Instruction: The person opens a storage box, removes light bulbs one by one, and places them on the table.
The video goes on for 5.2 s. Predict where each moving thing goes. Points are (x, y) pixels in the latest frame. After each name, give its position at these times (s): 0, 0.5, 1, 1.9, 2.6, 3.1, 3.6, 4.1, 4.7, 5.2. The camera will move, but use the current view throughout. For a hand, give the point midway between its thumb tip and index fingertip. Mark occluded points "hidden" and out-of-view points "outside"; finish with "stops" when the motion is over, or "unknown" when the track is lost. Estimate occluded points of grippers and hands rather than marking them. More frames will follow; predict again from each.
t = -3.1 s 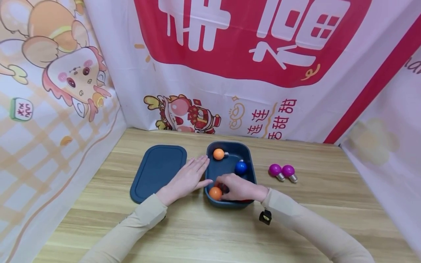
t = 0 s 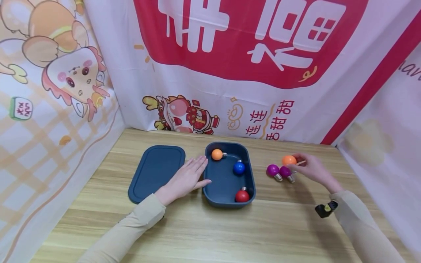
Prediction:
orange light bulb: (289, 161) (297, 164) (301, 169) (300, 175) stops
right hand: (285, 162) (292, 165) (297, 171) (296, 176) (296, 176) (298, 173) (297, 168) (290, 166) (279, 168) (269, 171)

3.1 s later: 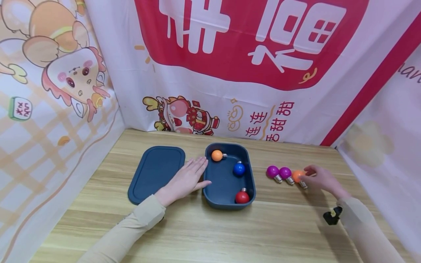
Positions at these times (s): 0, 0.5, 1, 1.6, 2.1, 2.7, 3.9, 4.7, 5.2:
red light bulb: (242, 197) (242, 197) (242, 197) (242, 197) (242, 197) (242, 197) (242, 197) (237, 194) (233, 192)
right hand: (297, 174) (296, 169) (290, 168) (279, 169) (269, 173) (258, 178) (237, 188) (232, 193) (229, 192)

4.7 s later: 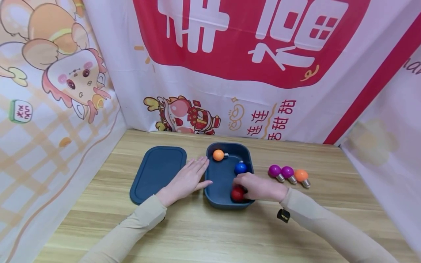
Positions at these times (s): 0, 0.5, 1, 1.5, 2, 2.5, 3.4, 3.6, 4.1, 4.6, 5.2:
red light bulb: (238, 194) (235, 192) (234, 190) (238, 180) (250, 172) (266, 168) (290, 168) (295, 168) (307, 171) (316, 172) (319, 179)
right hand: (234, 192) (230, 192) (229, 189) (233, 180) (245, 173) (261, 169) (285, 168) (290, 169) (302, 170) (310, 172) (314, 179)

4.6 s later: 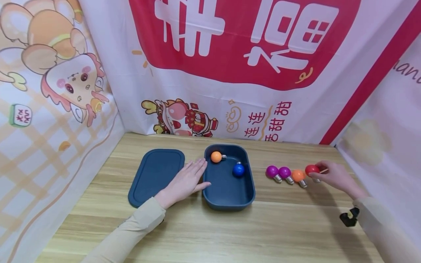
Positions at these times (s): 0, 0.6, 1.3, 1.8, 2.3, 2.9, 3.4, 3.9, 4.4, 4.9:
red light bulb: (312, 172) (315, 178) (312, 180) stops
right hand: (307, 172) (311, 179) (309, 179) (308, 179) (310, 177) (299, 166) (283, 160) (269, 158) (252, 160) (238, 160)

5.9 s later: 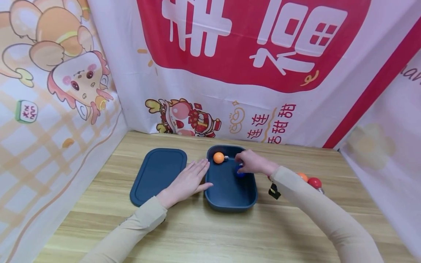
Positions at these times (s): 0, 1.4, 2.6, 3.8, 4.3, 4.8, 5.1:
blue light bulb: (241, 172) (233, 172) (231, 171) (250, 158) (265, 160) (281, 163) (291, 164)
right hand: (233, 167) (228, 169) (225, 168) (245, 158) (259, 160) (276, 162) (286, 163)

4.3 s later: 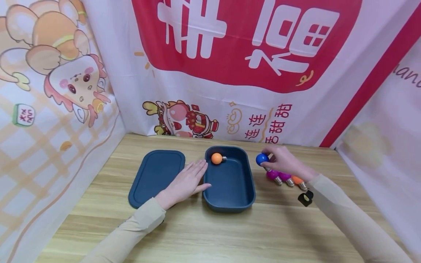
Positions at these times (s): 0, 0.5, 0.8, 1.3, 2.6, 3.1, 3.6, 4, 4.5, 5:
blue light bulb: (262, 160) (278, 162) (288, 163) (308, 167) (328, 186) stops
right hand: (257, 160) (273, 162) (283, 163) (301, 167) (324, 184) stops

